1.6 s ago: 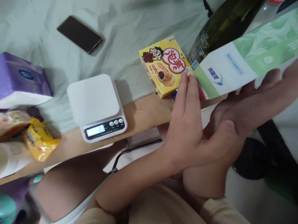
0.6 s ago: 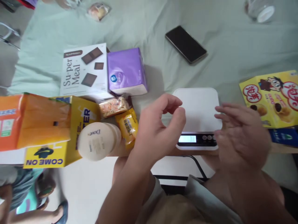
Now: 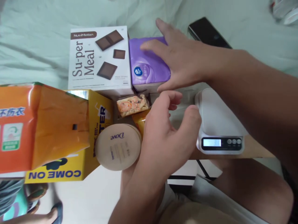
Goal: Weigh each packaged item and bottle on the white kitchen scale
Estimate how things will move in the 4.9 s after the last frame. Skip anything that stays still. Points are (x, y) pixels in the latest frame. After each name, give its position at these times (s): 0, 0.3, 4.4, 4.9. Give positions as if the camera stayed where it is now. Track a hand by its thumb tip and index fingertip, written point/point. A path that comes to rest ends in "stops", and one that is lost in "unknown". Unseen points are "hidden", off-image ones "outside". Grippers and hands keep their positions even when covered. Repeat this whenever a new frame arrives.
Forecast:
purple tissue pack: (149, 62) (152, 65) outside outside
left hand: (190, 107)/(185, 103) (192, 106)/(187, 104) outside outside
right hand: (160, 94)/(142, 49) (161, 92)/(148, 59) unknown

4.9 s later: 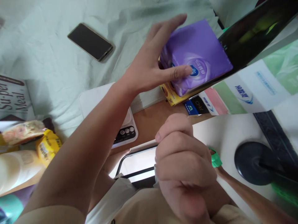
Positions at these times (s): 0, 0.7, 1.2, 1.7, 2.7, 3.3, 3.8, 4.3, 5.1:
purple tissue pack: (197, 57) (193, 65) stops
pastry in clear wrapper: (23, 132) (23, 132) (23, 132) (33, 138) (103, 112) (103, 112) (107, 120) (127, 110) (149, 99)
left hand: (183, 46)/(175, 19) outside/(4, 131) outside unknown

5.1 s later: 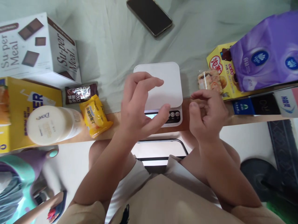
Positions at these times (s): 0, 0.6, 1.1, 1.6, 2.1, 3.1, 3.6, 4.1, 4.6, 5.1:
yellow soap packet: (95, 116) (95, 116) (119, 108) (119, 101) (164, 88) (167, 88) (168, 88) (187, 83) (214, 80) (194, 85)
left hand: (170, 109)/(168, 85) (121, 113)/(118, 100) (116, 117)/(117, 102) (130, 101)/(121, 87) (136, 95)/(133, 79) (137, 99)/(141, 87) (137, 98)/(140, 86) stops
right hand: (192, 104)/(191, 95) (132, 140)/(123, 140) (116, 136)/(108, 131) (131, 126)/(130, 116) (170, 98)/(176, 89) (182, 97)/(182, 92) (175, 99)/(179, 91) (202, 91)/(201, 88) (227, 92)/(225, 86) (208, 93)/(203, 92)

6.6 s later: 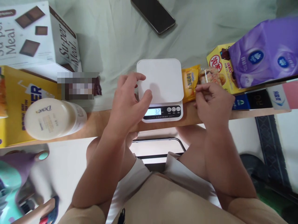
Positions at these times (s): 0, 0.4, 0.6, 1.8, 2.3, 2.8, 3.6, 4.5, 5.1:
brown cocoa bar: (83, 87) (83, 87) (83, 87) (93, 90) (102, 87) (129, 79) (163, 90) (165, 96) (212, 77)
left hand: (145, 92)/(146, 80) (147, 94)/(147, 82) (146, 95)/(147, 83) (118, 92)/(110, 79) (117, 96)/(118, 92) (133, 85)/(142, 77) (151, 99)/(165, 86) (152, 102)/(161, 79) (152, 96)/(156, 68)
right hand: (198, 94)/(194, 91) (188, 97)/(182, 86) (188, 97)/(185, 82) (182, 98)/(180, 95) (180, 99)/(178, 97) (181, 98)/(179, 95) (187, 99)/(174, 89) (169, 105)/(171, 91) (200, 85)/(209, 83)

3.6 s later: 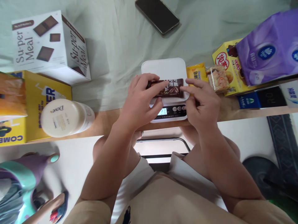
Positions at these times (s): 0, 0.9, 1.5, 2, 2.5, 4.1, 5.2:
brown cocoa bar: (168, 88) (170, 94) (218, 74) stops
cream Dove jar: (66, 118) (66, 118) (66, 118) (66, 118) (66, 118) (104, 121) (169, 77)
left hand: (156, 98)/(170, 85) (156, 101)/(165, 77) (157, 95)/(160, 67) (160, 95)/(160, 69) (149, 97)/(156, 82) (65, 104)/(99, 93) (136, 61)/(133, 77)
right hand: (192, 97)/(179, 88) (174, 104)/(175, 90) (206, 84)/(216, 81) (202, 91)/(200, 83) (189, 98)/(185, 87) (97, 141)/(96, 110) (201, 112)/(206, 89)

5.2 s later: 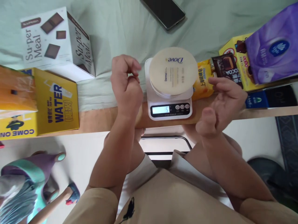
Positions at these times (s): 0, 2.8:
left hand: (139, 57)/(136, 74) (105, 40)/(118, 62)
right hand: (204, 110)/(210, 87) (171, 64)/(176, 10)

